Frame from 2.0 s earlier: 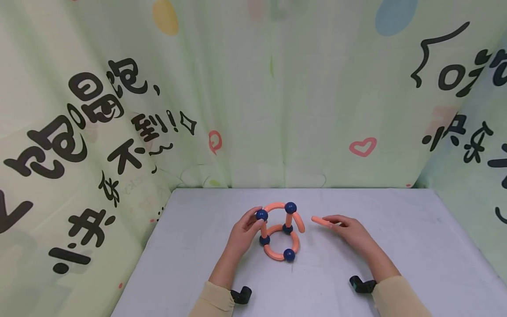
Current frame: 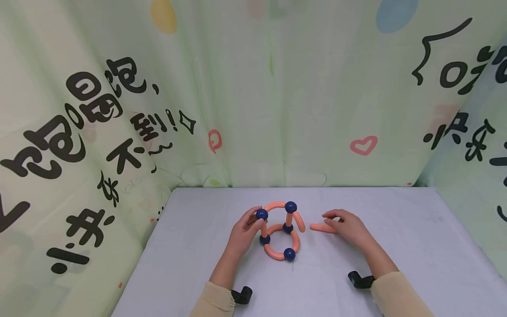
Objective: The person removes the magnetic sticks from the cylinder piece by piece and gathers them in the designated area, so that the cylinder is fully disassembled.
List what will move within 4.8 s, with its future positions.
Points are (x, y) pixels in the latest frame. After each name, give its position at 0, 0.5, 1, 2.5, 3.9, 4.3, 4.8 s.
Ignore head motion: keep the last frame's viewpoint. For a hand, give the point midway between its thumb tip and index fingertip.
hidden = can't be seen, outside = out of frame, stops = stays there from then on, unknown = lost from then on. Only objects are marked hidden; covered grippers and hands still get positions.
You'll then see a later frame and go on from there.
curved orange magnetic stick: (299, 220) (299, 220) (300, 221) (301, 219) (313, 229) (323, 235) (327, 238)
right hand: (328, 218) (312, 210) (302, 212) (301, 211) (322, 225) (333, 231) (337, 234)

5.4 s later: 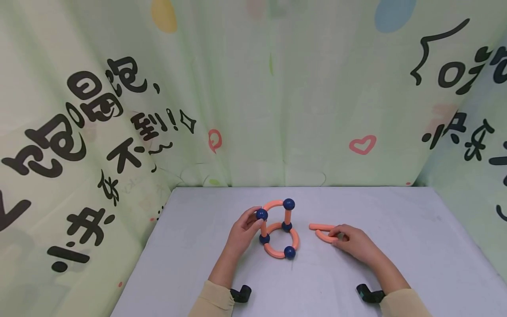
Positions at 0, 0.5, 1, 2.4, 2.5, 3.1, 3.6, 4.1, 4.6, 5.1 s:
curved orange magnetic stick: (273, 203) (273, 203) (273, 203) (271, 203) (271, 203) (270, 204) (271, 210) stops
right hand: (334, 236) (315, 212) (292, 201) (294, 201) (294, 201) (291, 202) (291, 202) (291, 202) (291, 199) (296, 197)

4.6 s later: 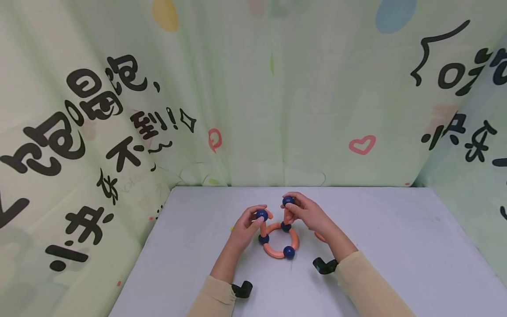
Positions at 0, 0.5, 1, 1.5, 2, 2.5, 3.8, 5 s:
dark blue magnetic ball: (288, 202) (294, 200) (313, 205) (331, 211) (341, 217) (342, 222) (342, 228) (342, 228)
right hand: (291, 199) (296, 197) (315, 202) (333, 208) (343, 216) (344, 220) (329, 210) (291, 211)

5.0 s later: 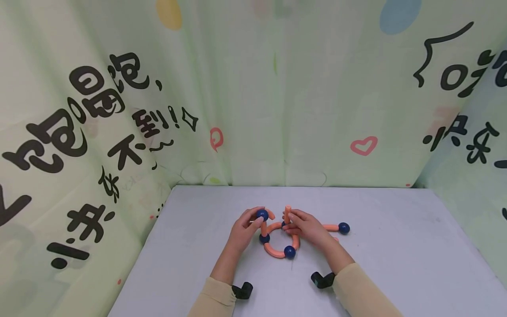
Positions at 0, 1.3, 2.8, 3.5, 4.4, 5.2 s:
straight orange magnetic stick: (288, 216) (305, 208) (357, 227) (353, 230) stops
right hand: (292, 211) (311, 205) (360, 219) (357, 224) (304, 205) (277, 208)

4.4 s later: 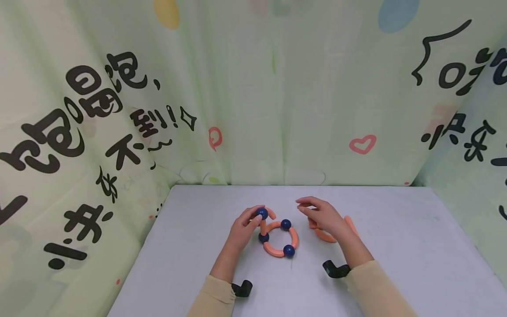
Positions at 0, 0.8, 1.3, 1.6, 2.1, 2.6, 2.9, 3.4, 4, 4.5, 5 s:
curved orange magnetic stick: (271, 213) (272, 212) (276, 210) (276, 210) (276, 209) (277, 207) (279, 205) (296, 208) (332, 218) (363, 230) (373, 232)
left hand: (270, 210) (269, 209) (269, 209) (269, 210) (271, 210) (272, 211) (272, 211) (273, 212) (273, 226) stops
right hand: (303, 204) (276, 208) (278, 208) (279, 208) (279, 207) (279, 205) (283, 202) (301, 205) (336, 214) (366, 225) (376, 228)

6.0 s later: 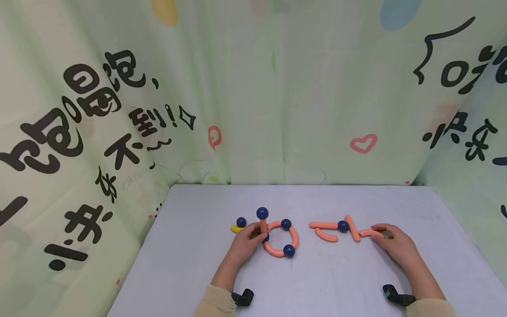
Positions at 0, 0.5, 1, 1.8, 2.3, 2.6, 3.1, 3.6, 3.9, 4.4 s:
dark blue magnetic ball: (262, 213) (262, 213) (262, 213) (264, 213) (265, 211) (266, 209) (286, 207) (329, 214) (343, 221) (350, 230)
right hand: (375, 227) (353, 213) (295, 208) (269, 210) (269, 209) (271, 207) (290, 205) (331, 210) (345, 217) (352, 226)

